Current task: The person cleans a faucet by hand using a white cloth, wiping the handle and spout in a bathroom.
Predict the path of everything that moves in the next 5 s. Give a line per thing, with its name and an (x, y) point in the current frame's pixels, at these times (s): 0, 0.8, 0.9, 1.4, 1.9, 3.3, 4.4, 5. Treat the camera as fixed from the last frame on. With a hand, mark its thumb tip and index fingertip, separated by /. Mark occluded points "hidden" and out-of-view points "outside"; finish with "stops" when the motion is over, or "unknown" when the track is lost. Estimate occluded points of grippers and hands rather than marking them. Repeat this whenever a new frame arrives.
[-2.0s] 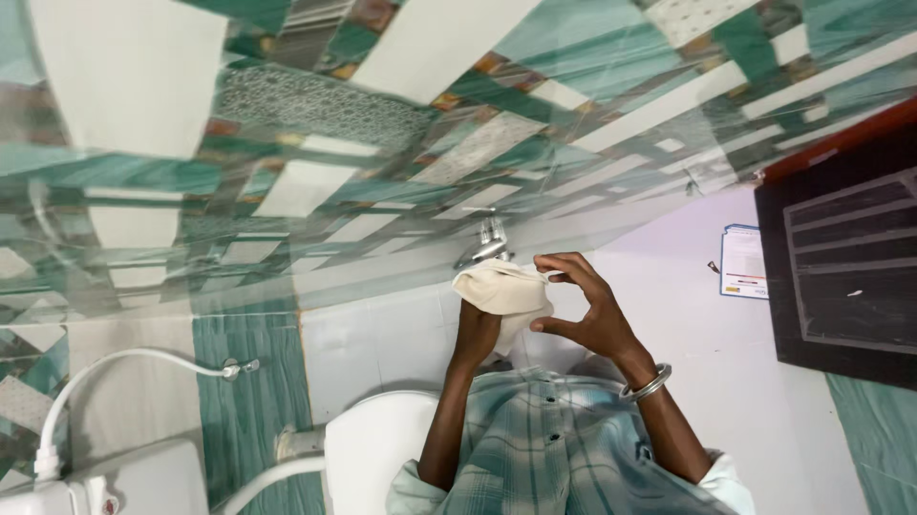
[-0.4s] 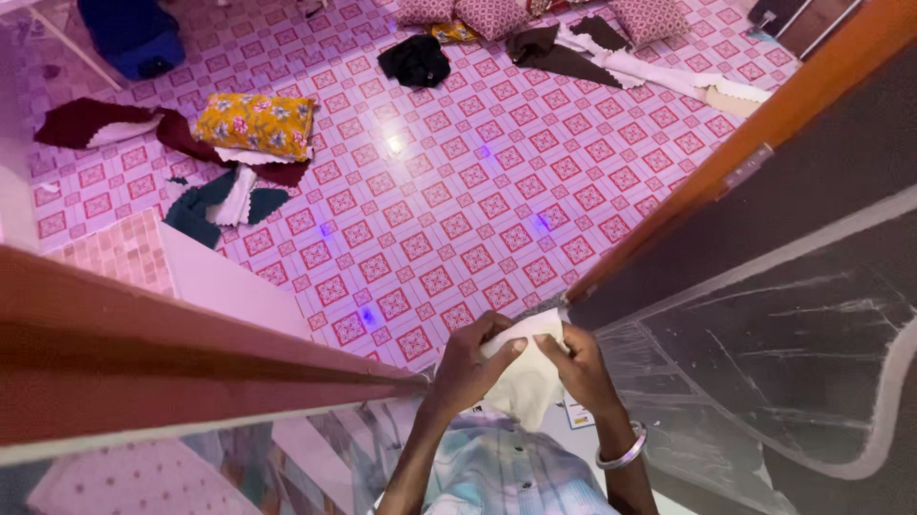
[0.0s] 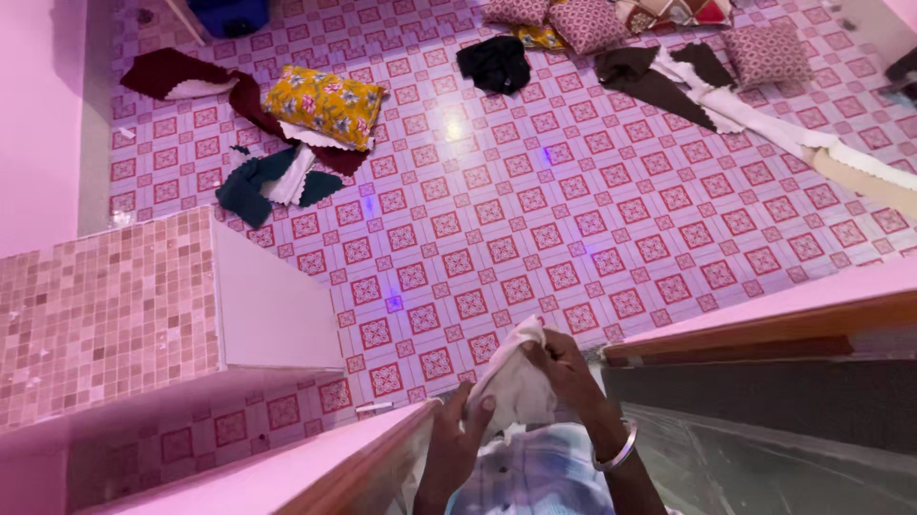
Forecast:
white cloth: (516, 379) (545, 97) (536, 81) outside outside outside outside outside
left hand: (487, 399)/(477, 387) (521, 119)/(499, 119) (504, 97)/(487, 98) outside outside outside outside outside
right hand: (523, 343)/(514, 348) (549, 104)/(546, 99) (544, 82)/(542, 81) outside outside outside outside outside

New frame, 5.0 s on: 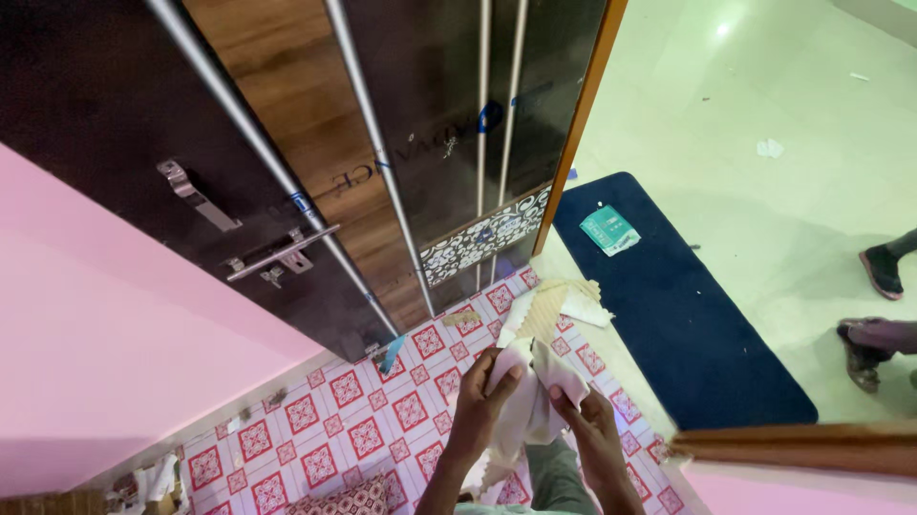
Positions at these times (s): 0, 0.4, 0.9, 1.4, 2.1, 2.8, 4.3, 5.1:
white cloth: (530, 393) (624, 221) (674, 84) outside outside outside outside outside
left hand: (518, 369)/(520, 358) (608, 192)/(607, 194) (664, 59)/(660, 58) outside outside outside outside outside
right hand: (556, 394)/(547, 382) (641, 209)/(626, 209) (682, 77)/(667, 83) outside outside outside outside outside

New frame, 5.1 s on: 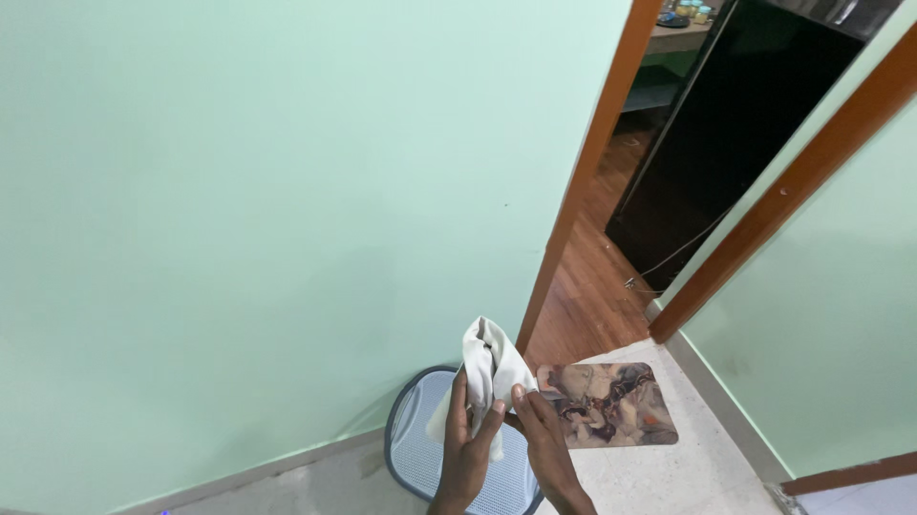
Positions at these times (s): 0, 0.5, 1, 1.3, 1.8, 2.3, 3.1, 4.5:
white cloth: (490, 372) (693, 217) outside outside outside outside outside outside
left hand: (502, 401)/(482, 360) (701, 239)/(679, 207) outside outside outside outside outside outside
right hand: (520, 388)/(500, 400) (714, 222)/(689, 237) outside/(899, 229) outside outside outside outside outside

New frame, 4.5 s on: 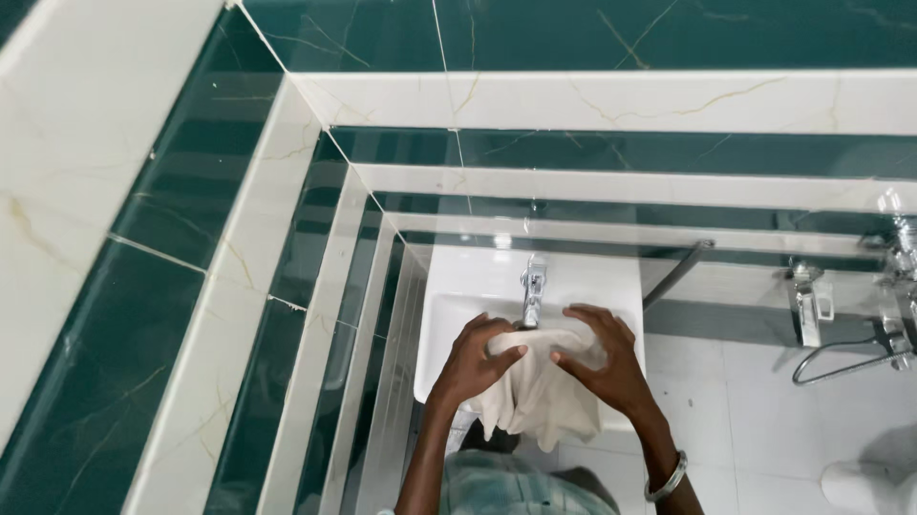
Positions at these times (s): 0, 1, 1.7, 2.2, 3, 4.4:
white cloth: (540, 383) (524, 348) (529, 350) (525, 357) stops
left hand: (525, 355)/(518, 341) (527, 264)/(521, 258) (531, 262)/(525, 260) (528, 285)/(525, 265) (530, 278)/(526, 261) (526, 276)/(526, 258)
right hand: (550, 362)/(561, 321) (537, 266)/(540, 264) (540, 261)/(542, 266) (534, 281)/(541, 263) stops

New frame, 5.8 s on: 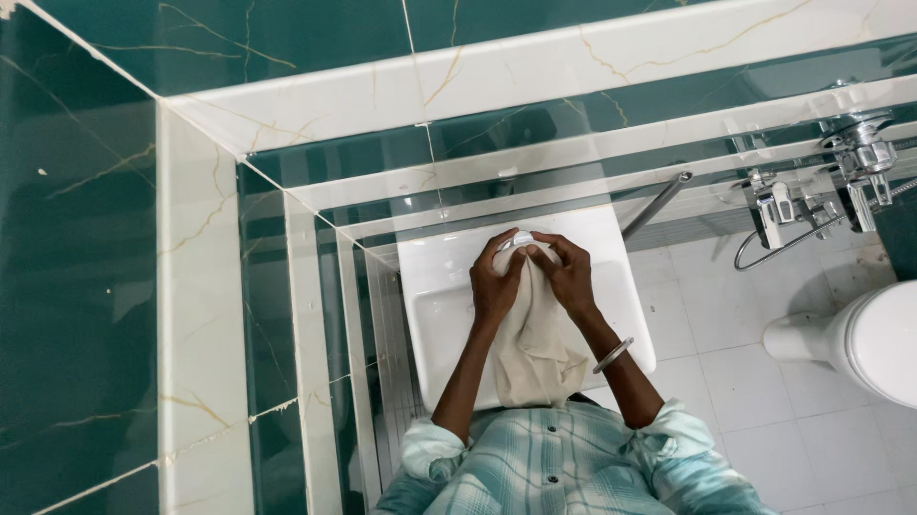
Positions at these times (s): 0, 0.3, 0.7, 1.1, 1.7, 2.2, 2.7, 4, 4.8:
white cloth: (536, 329) (535, 318) (534, 327) (528, 321) (528, 318) (525, 322) (534, 312) stops
left hand: (522, 249)/(515, 230) (519, 225)/(513, 227) (518, 238)/(514, 234) (509, 227)/(510, 234) (511, 233)/(512, 240) (521, 235)/(512, 232) (526, 270)/(523, 258) (524, 269)/(510, 260) (521, 270)/(507, 264)
right hand: (532, 248)/(532, 234) (528, 224)/(530, 229) (532, 239)/(531, 237) (533, 231)/(527, 239) (531, 229)/(525, 242) (529, 230)/(525, 229) (536, 266)/(537, 249) (536, 270)/(544, 270) (533, 269)/(542, 271)

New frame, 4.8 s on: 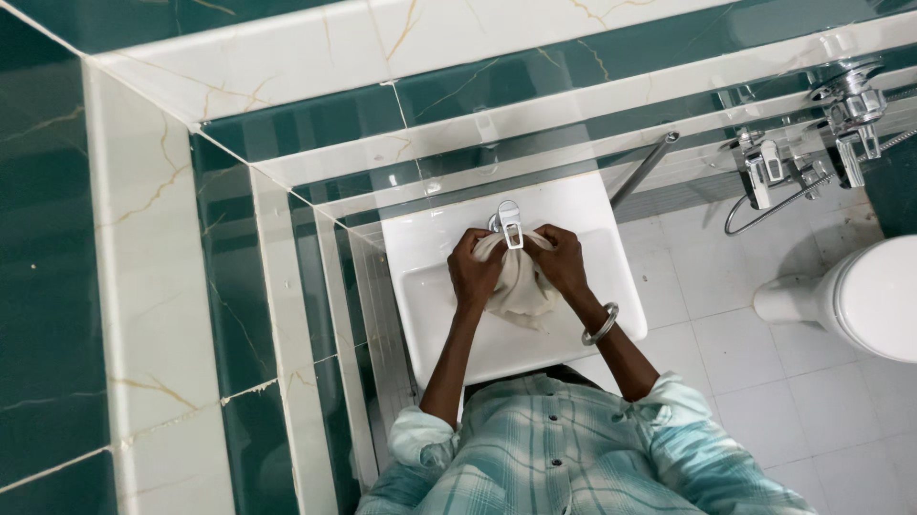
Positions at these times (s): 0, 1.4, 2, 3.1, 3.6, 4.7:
left hand: (507, 242)/(493, 237) (505, 242)/(495, 242) (511, 264)/(499, 265) (505, 241)/(495, 242) (510, 255)/(499, 258) (509, 248)/(496, 249)
right hand: (520, 241)/(529, 243) (518, 240)/(528, 244) (523, 263)/(527, 268) (519, 239)/(526, 247) (522, 253)/(527, 257) (523, 247)/(530, 255)

